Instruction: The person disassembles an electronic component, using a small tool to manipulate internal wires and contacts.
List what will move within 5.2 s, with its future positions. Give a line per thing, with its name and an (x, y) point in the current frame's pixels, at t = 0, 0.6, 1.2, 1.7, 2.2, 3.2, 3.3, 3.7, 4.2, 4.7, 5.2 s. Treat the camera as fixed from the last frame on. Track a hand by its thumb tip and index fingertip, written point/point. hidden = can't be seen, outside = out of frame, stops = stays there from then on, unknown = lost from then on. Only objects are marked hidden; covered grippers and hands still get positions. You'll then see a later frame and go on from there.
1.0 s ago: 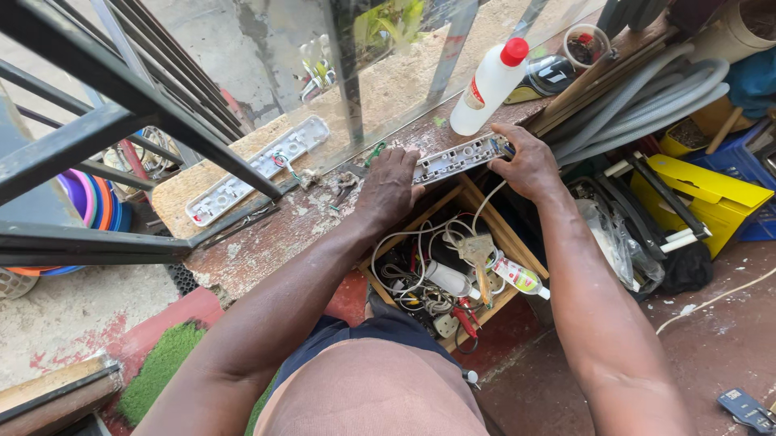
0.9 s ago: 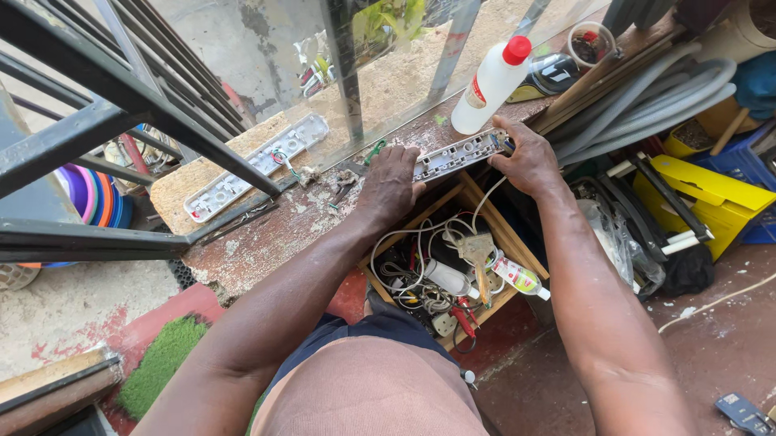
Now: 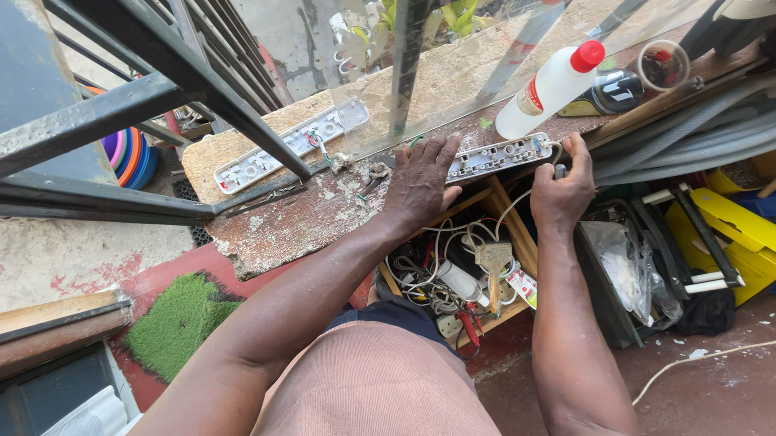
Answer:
small dark-handled screwdriver: (560, 171) (507, 192) (485, 182) (496, 182) (477, 178) (475, 177) (477, 176) (481, 178) (495, 170) (494, 179) (485, 181)
left hand: (460, 193)/(456, 135) (420, 204)/(419, 173) (437, 181)/(453, 157) (447, 197)/(454, 170) (452, 196)/(452, 173) (452, 196)/(453, 171) (453, 196)/(453, 171) (451, 196)/(452, 173) (447, 193)/(454, 174) (449, 190)/(461, 179) (451, 196)/(458, 178)
right hand: (553, 166)/(575, 133) (493, 183)/(499, 168) (480, 183)/(485, 165) (485, 181)/(490, 172) (469, 183)/(461, 172) (468, 187)/(462, 173) (469, 185)/(463, 173) (468, 183)/(463, 173) (481, 176)/(481, 163) (472, 184)/(472, 175) (471, 188)/(467, 182)

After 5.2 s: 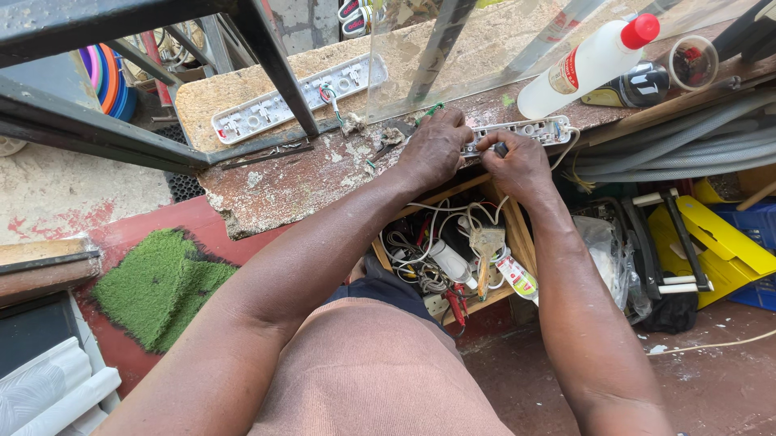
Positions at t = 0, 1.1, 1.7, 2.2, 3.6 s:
white plastic power strip cover: (299, 98) (299, 98) (299, 98) (310, 96) (201, 132)
small dark-handled screwdriver: (500, 149) (527, 147) (444, 167) (368, 152) (368, 168)
left hand: (464, 162)/(473, 143) (464, 165)/(478, 126) (323, 161)/(326, 148) (273, 112)/(283, 95) (223, 190)/(198, 154)
right hand: (485, 155)/(481, 149) (508, 147)/(512, 136) (422, 158)/(417, 160) (347, 143)/(355, 143) (344, 154)/(363, 174)

